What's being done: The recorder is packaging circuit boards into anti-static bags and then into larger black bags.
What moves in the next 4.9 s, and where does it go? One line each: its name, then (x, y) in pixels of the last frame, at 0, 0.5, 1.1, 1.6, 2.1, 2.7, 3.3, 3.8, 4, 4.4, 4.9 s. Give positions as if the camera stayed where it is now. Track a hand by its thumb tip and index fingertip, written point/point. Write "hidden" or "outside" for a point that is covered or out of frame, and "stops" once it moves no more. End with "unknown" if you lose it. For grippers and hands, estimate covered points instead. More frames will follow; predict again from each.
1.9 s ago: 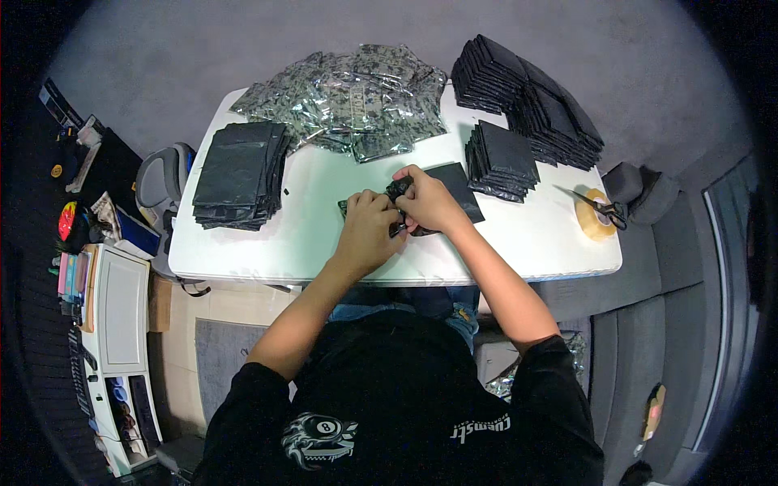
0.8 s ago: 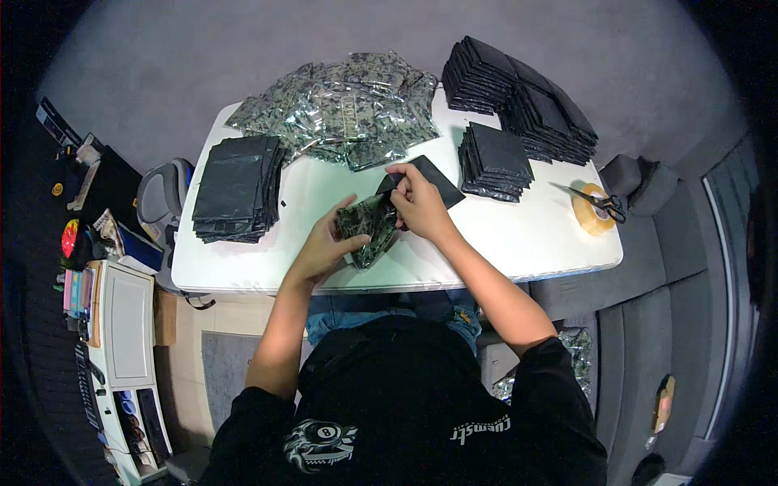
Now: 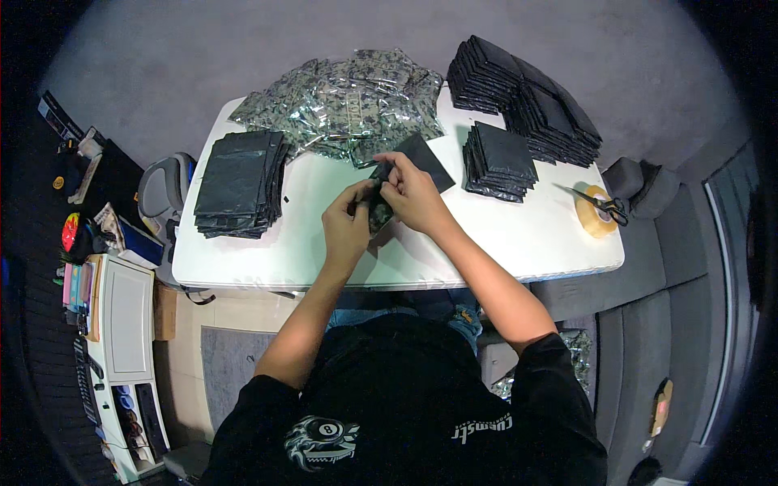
camouflage-patterned packet in shiny wrap: (378, 209) (378, 204) (367, 188) (373, 195) (373, 194) (372, 193) (382, 202) hidden hidden hidden hidden
black plastic mailer bag: (416, 165) (421, 168) (394, 159) (409, 162) (398, 146) (401, 164) (394, 155) (378, 167) (398, 175) (406, 188) (396, 200)
left hand: (363, 196)/(368, 183) (372, 182)/(374, 196) (359, 178)/(369, 190) (366, 178)/(381, 185) (365, 177)/(384, 181) (374, 183)/(386, 195) (371, 183)/(386, 187) (383, 185)/(384, 183) (386, 202)/(385, 189) (394, 194)/(388, 178) (383, 196)/(385, 178)
right hand: (385, 189)/(379, 159) (378, 185)/(374, 153) (383, 196)/(379, 165) (381, 180)/(379, 157) (374, 174)/(367, 153) (383, 183)/(374, 158) (395, 190)/(389, 162) (392, 162)/(390, 152) (405, 161)/(403, 153) (413, 156)/(411, 143) (416, 194)/(407, 164)

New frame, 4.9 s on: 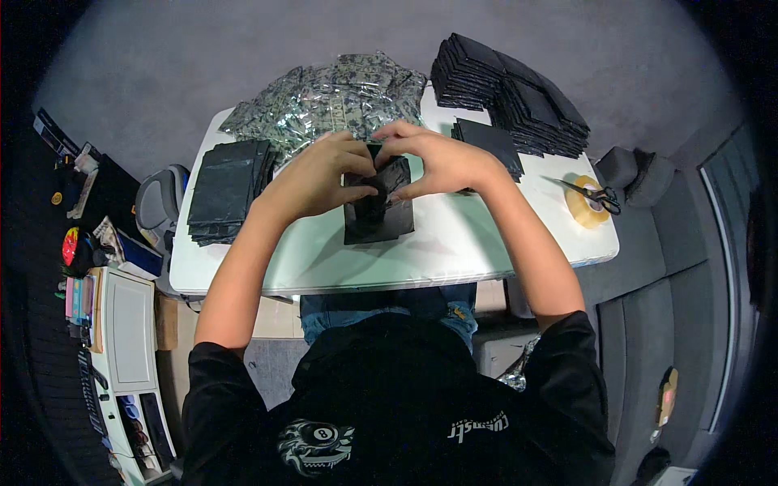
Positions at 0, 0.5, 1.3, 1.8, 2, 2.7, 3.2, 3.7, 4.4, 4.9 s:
black plastic mailer bag: (378, 200) (376, 171) (383, 200) (379, 204) (386, 205) (378, 208) (375, 212) stops
left hand: (364, 197)/(365, 180) (341, 167)/(341, 152) (386, 224)/(382, 192) (387, 213)/(372, 181) (370, 210)/(353, 179) (383, 216)/(364, 182) (366, 217)/(358, 187) (379, 230)/(369, 192) (368, 210)/(366, 180) (345, 234)/(341, 210)
right hand: (397, 194)/(387, 165) (410, 161)/(413, 147) (401, 207)/(394, 183) (382, 196)/(376, 170) (397, 193)/(394, 165) (381, 201)/(381, 171) (399, 215)/(400, 194) (378, 212)/(380, 182) (381, 212)/(381, 181) (392, 247)/(391, 210)

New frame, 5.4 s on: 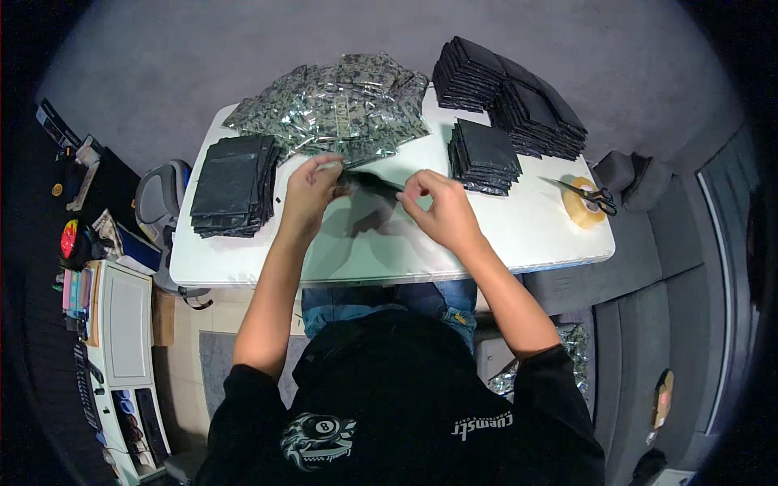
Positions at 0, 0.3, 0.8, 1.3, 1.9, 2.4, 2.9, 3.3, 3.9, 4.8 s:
black plastic mailer bag: (371, 186) (381, 181) (376, 176) (383, 175) (388, 181) (378, 163) (381, 203) stops
left hand: (338, 167)/(340, 154) (387, 200)/(377, 150) (342, 164)/(338, 162) (350, 161)/(341, 162) (354, 171)/(348, 171) (363, 154)/(364, 153) (364, 208)/(367, 182) (371, 201)/(365, 172) (373, 208)/(364, 175) (323, 231)/(325, 220)
right hand: (402, 196)/(410, 194) (388, 163)/(393, 169) (405, 159)/(417, 155) (413, 158)/(419, 153) (399, 172)/(406, 176) (398, 154)/(397, 155) (397, 204)/(390, 186) (378, 203)/(375, 172) (377, 213)/(376, 174) (364, 244)/(353, 220)

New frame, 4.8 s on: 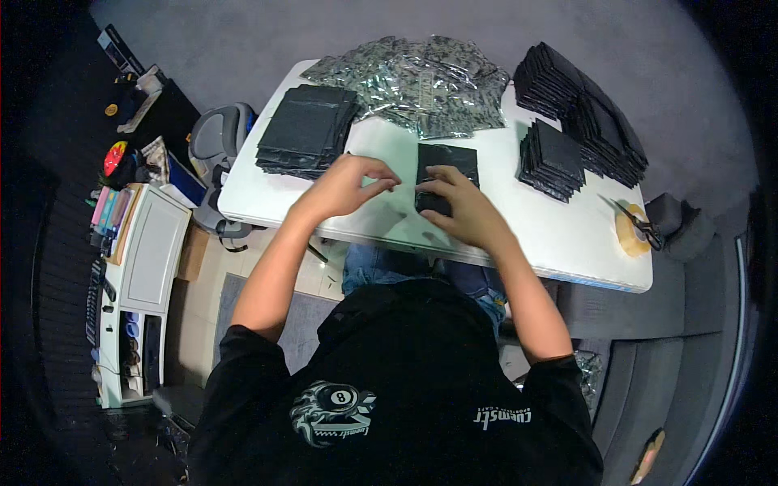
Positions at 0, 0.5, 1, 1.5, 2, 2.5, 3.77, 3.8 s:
small piece of clear tape: hidden (331, 223) (387, 191) (444, 162) (447, 171) (441, 163) hidden hidden
left hand: (390, 190)/(392, 181) (329, 223)/(333, 209) (342, 250)/(344, 243) (413, 216)/(437, 169) (418, 206)/(439, 175) (409, 206)/(433, 169) (413, 182)/(401, 155) (413, 182)/(401, 155)
right hand: (425, 213)/(419, 188) (354, 231)/(359, 223) (387, 237)/(386, 222) (470, 219)/(475, 201) (461, 217)/(463, 203) (468, 210)/(471, 203) (460, 189)/(471, 194) (460, 190)/(472, 197)

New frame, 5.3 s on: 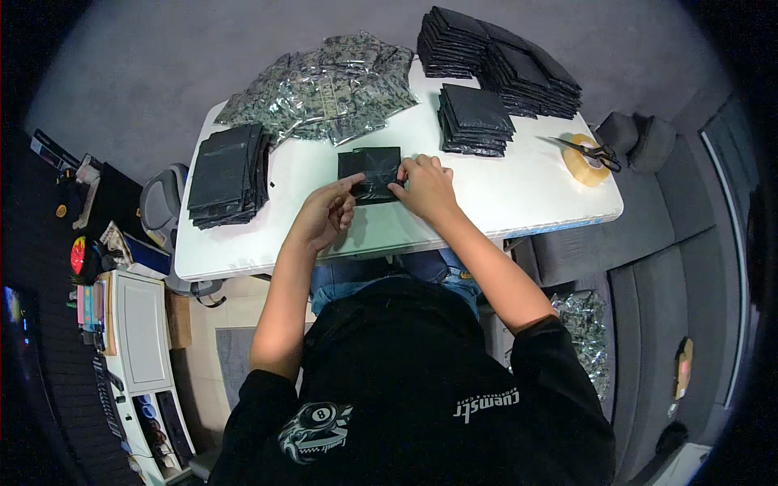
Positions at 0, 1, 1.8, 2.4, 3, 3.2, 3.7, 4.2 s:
black plastic mailer bag: (370, 175) (369, 175) (375, 174) (372, 175) (373, 178) (374, 178) (370, 177) (365, 138)
left hand: (347, 184)/(360, 177) (355, 183)/(366, 186) (363, 193)/(356, 178) (367, 202)/(355, 189) (387, 180)/(367, 149) unknown
right hand: (393, 189)/(405, 180) (392, 190)/(376, 181) (395, 200)/(386, 177) (391, 204)/(391, 180) (375, 180)/(377, 149) (374, 182)/(376, 149) (379, 172)/(378, 143) (393, 161)/(389, 147)

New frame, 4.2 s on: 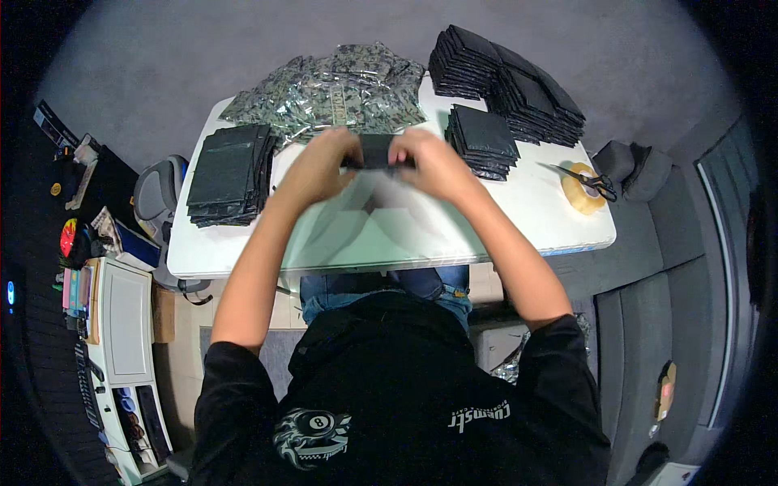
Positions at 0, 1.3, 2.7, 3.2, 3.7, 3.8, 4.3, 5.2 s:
black plastic mailer bag: (376, 152) (373, 187) (482, 129) stops
camouflage-patterned packet in shiny wrap: (367, 136) (367, 136) (367, 136) (361, 139) (395, 67) (375, 83) (359, 174) (349, 190)
left hand: (356, 177)/(353, 163) (359, 194)/(344, 166) (448, 140)/(449, 126) (354, 166)/(355, 175) (336, 159)/(341, 166) (331, 161)/(336, 167) (374, 185)/(357, 161) (347, 186)/(321, 165)
right hand: (400, 176)/(398, 163) (386, 201)/(398, 167) (484, 140)/(490, 123) (369, 138)/(392, 128) (399, 84)/(410, 76) (394, 110)/(397, 99) (375, 182)/(368, 154) (359, 204)/(366, 191)

